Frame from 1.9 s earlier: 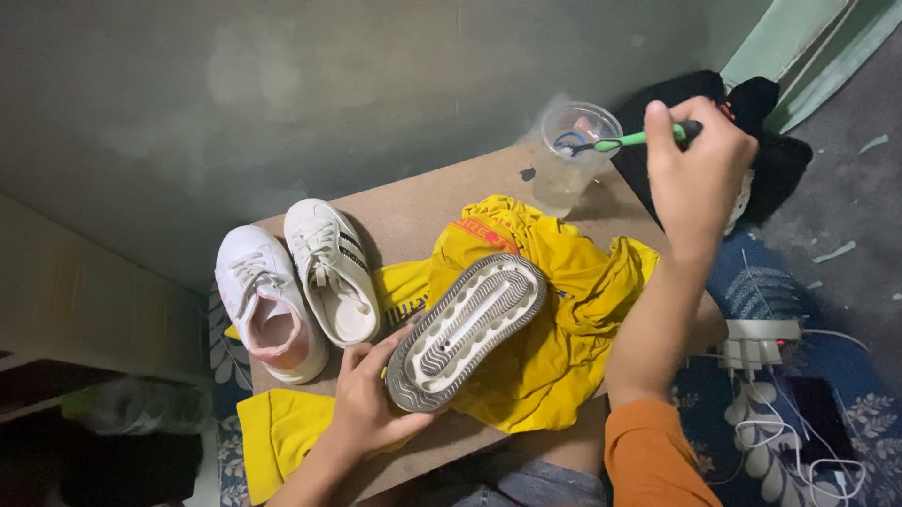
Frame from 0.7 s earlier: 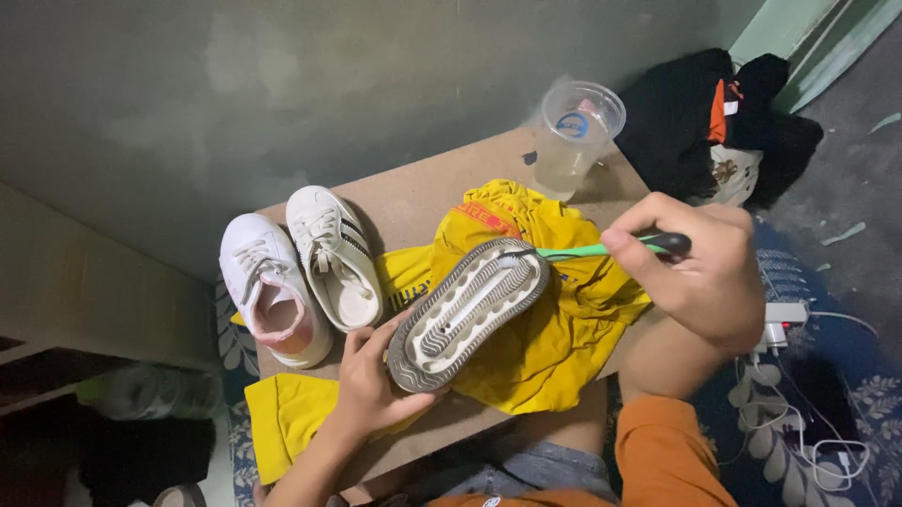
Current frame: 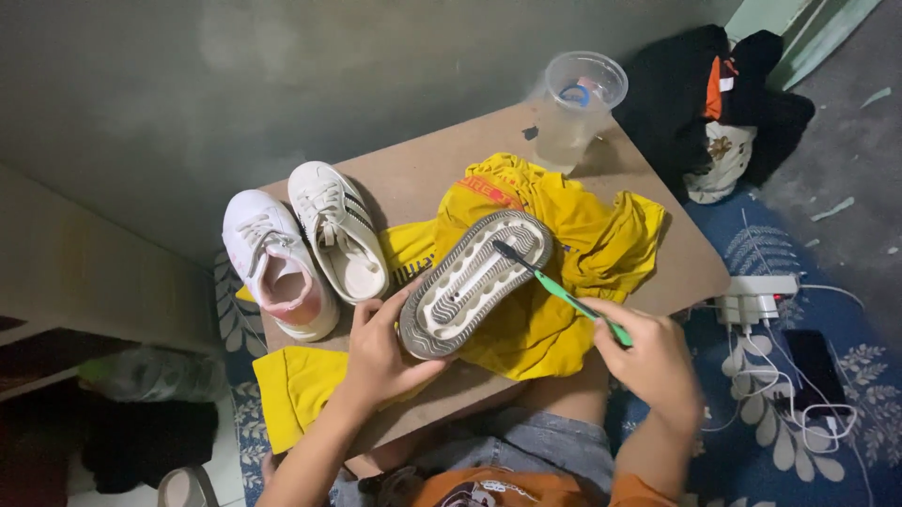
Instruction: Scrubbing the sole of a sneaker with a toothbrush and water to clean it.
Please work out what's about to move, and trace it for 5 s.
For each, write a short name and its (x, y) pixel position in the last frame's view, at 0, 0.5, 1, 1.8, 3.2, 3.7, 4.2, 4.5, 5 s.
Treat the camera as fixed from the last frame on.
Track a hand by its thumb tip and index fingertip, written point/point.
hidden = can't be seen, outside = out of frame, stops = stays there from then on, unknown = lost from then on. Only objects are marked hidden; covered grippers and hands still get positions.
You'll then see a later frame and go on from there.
green and black toothbrush: (561, 293) (550, 317) (552, 309) (536, 309) (532, 319) (534, 312) (517, 332) (509, 338) (526, 316)
white sneaker with grey ridged sole: (475, 284) (481, 286) (485, 286) (482, 285) (479, 286) (480, 283) (480, 285) (481, 285) (493, 276)
left hand: (457, 350)/(411, 290) (451, 361)/(414, 286) (454, 359)/(415, 286) (455, 360)/(422, 281) (450, 361)/(421, 281) (447, 359)/(412, 283) (449, 362)/(413, 283) (449, 363)/(416, 284) (447, 362)/(393, 303)
right hand: (605, 323)/(583, 303) (570, 344)/(570, 318) (574, 339)/(574, 318) (560, 335)/(558, 317) (556, 348)/(557, 330) (557, 344)/(558, 324) (541, 361)/(541, 339) (534, 367)/(533, 343) (551, 352)/(553, 328)

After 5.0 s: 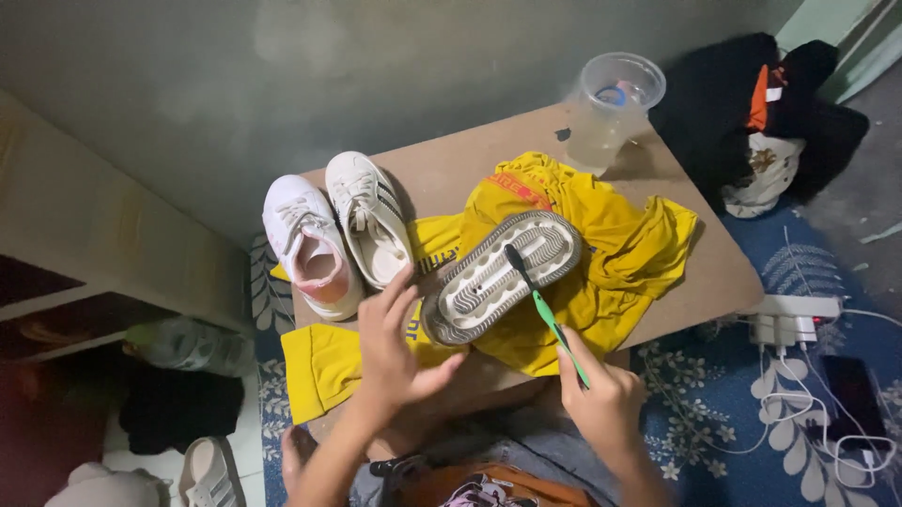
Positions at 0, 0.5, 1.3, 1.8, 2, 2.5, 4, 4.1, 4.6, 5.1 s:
green and black toothbrush: (545, 313) (557, 301) (567, 299) (566, 299) (563, 304) (570, 299) (575, 308) stops
left hand: (463, 350)/(414, 288) (550, 365)/(601, 350) (547, 347)/(606, 344) (559, 351)/(593, 350) (560, 352)/(594, 353) (567, 344)/(634, 346) (612, 362)/(624, 344) (618, 353)/(632, 343) (622, 352)/(620, 381) (630, 365)/(622, 377)
right hand: (568, 350)/(572, 327) (576, 350)/(573, 327) (589, 352)/(593, 325) (587, 353)/(592, 327) (588, 357)/(590, 326) (591, 351)/(597, 327) (618, 349)/(597, 344) (622, 344)/(604, 346) (630, 340)/(609, 341) (621, 349)/(599, 353)

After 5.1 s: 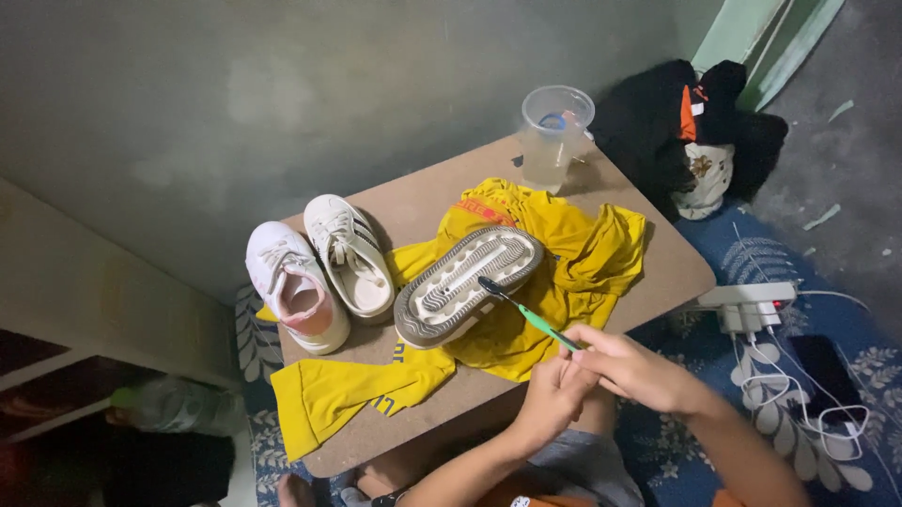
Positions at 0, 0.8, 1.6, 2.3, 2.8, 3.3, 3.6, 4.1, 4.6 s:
green and black toothbrush: (537, 321) (561, 301) (539, 314) (508, 304) (520, 296) (513, 285) (516, 283) (494, 305) (518, 348)
white sneaker with grey ridged sole: (468, 284) (468, 282) (460, 272) (455, 269) (455, 269) (455, 269) (455, 269) (454, 280) (464, 293)
left hand: (591, 371)/(587, 384) (563, 449)/(561, 427) (572, 436)/(566, 426) (564, 423)/(562, 410) (561, 435)/(554, 433) (461, 452)/(461, 424) (386, 306)/(343, 266) (417, 328)/(368, 298) (430, 350)/(386, 319)
right hand: (578, 356)/(561, 363) (588, 335)/(589, 314) (558, 344)/(561, 330) (535, 334)/(535, 314) (541, 327)/(544, 309) (535, 322)/(535, 305) (540, 320)/(542, 303) (522, 335)/(520, 316) (544, 369)/(545, 350)

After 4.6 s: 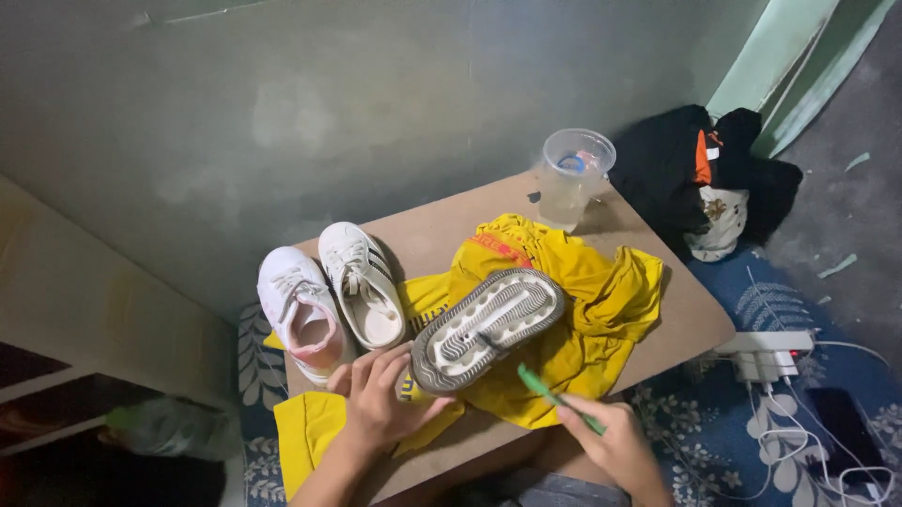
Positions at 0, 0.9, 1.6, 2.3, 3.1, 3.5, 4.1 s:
green and black toothbrush: (537, 384) (555, 360) (551, 362) (545, 364) (624, 166) (626, 172) (600, 170)
right hand: (564, 409)/(564, 388) (575, 387)/(575, 396) (566, 396)/(580, 414) (564, 395)/(577, 411) (654, 172)/(658, 166) (644, 186)/(656, 173) (616, 173)/(620, 168)

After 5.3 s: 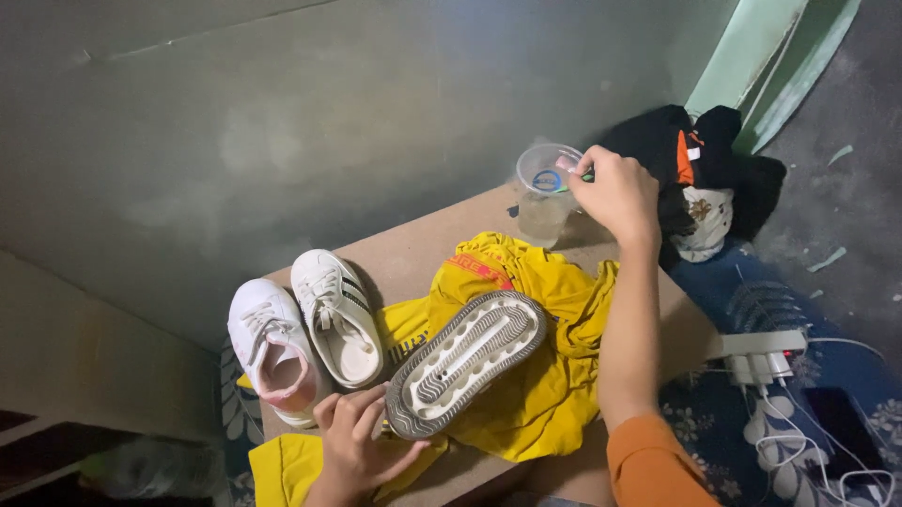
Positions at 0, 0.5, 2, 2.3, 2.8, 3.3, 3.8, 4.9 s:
green and black toothbrush: (571, 183) (570, 185) (574, 212) (554, 273) (538, 394) (542, 379) (500, 426) (560, 375)
right hand: (574, 174)/(588, 178) (574, 180)/(587, 179) (599, 258)/(603, 233) (572, 322)/(571, 312) (562, 435)/(564, 411) (558, 420)/(562, 401) (533, 442)/(535, 422) (576, 409)/(583, 394)

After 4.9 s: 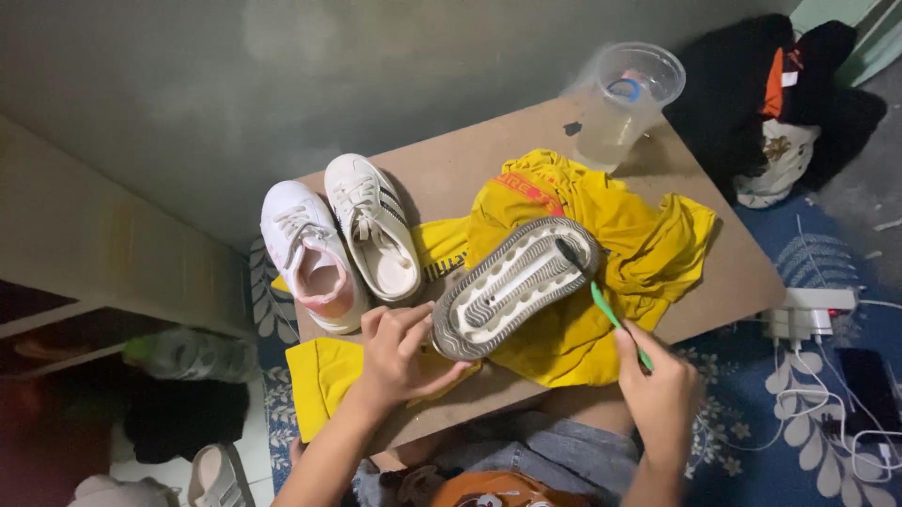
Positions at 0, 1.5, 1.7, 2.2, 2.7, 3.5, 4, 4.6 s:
green and black toothbrush: (603, 306) (562, 317) (566, 301) (561, 304) (655, 246) (639, 108) (659, 262) (644, 269)
right hand: (616, 340)/(625, 326) (593, 345)/(591, 328) (590, 339)/(590, 321) (585, 349)/(585, 332) (676, 278)/(682, 261) (662, 79)/(679, 89) (706, 290)/(705, 284) (678, 299)/(682, 296)

